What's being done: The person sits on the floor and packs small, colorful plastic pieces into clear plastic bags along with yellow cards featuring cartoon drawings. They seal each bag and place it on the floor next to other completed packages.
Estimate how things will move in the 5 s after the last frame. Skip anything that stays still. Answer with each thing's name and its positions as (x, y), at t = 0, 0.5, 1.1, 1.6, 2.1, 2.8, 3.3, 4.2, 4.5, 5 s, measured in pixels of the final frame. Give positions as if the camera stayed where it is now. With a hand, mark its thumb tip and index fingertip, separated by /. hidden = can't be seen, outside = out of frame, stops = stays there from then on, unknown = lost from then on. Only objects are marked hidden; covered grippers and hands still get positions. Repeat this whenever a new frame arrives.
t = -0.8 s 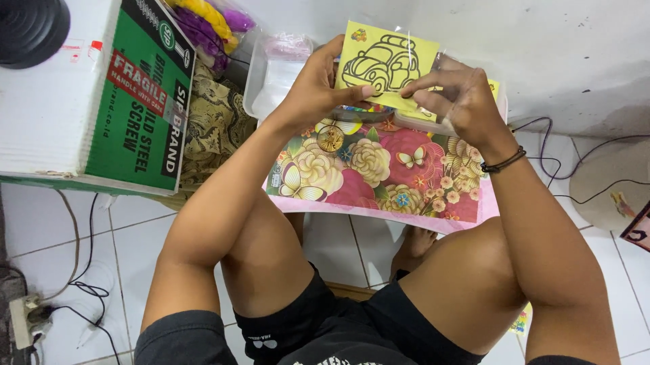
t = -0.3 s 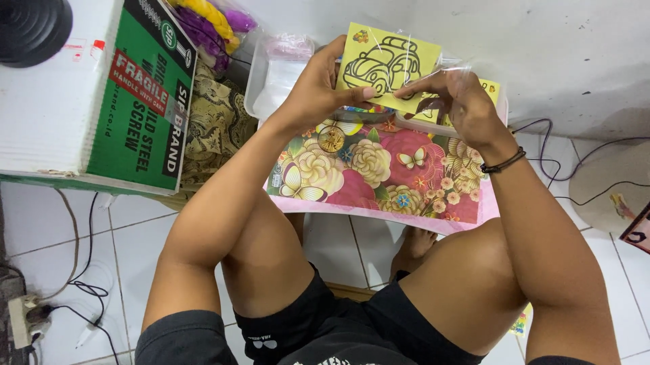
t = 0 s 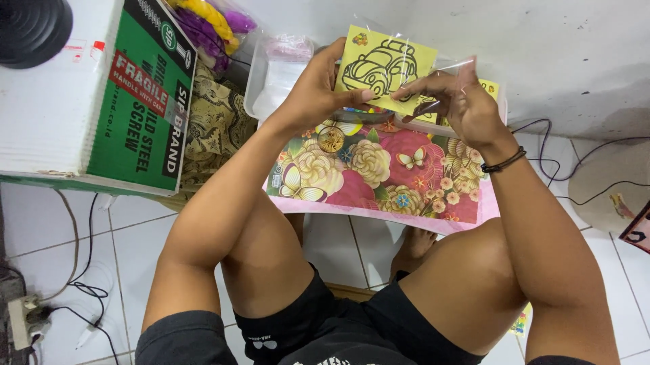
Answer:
clear plastic bag with yellow car card: (386, 70) (380, 65) (351, 48) (348, 58) (352, 60) (352, 64) (352, 66) (351, 54) (346, 45) (352, 43)
bunch of small colorful plastic pieces: hidden hidden hidden hidden hidden hidden hidden (411, 70) (439, 50) (448, 57)
left hand: (370, 97)/(372, 56) (367, 90)/(366, 52) (339, 68)/(335, 31) (335, 78)/(331, 33) (340, 77)/(332, 39) (338, 81)/(336, 40) (336, 82)/(336, 36) (336, 73)/(334, 29) (334, 64)/(328, 21) (339, 64)/(336, 21)
right hand: (476, 57)/(402, 94) (448, 82)/(400, 88) (457, 52)/(435, 60) (386, 124)/(379, 110) (380, 124)/(370, 105) (381, 125)/(367, 104) (380, 129)/(377, 120) (416, 79)/(412, 68) (441, 63)/(441, 53) (448, 64)/(466, 34)

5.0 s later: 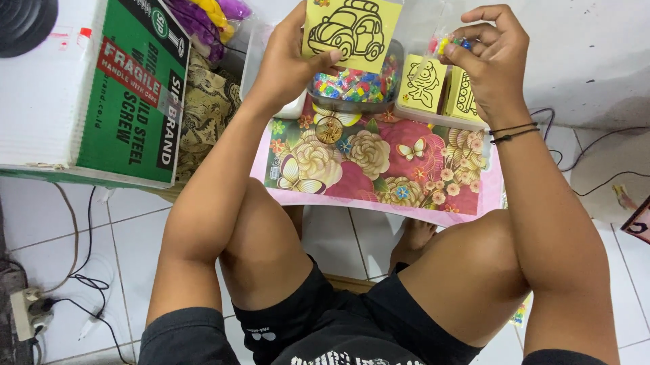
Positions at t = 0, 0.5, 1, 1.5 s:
clear plastic bag with yellow car card: (350, 30) (364, 48) (374, 55) (389, 66)
bunch of small colorful plastic pieces: (450, 45) (437, 55) (427, 51) (405, 61)
left hand: (337, 53)/(333, 7) (353, 74)/(351, 34) (364, 83)/(362, 41) (372, 92)/(371, 57)
right hand: (450, 51)/(468, 19) (431, 61)/(451, 25) (418, 61)/(443, 23) (415, 74)/(423, 59)

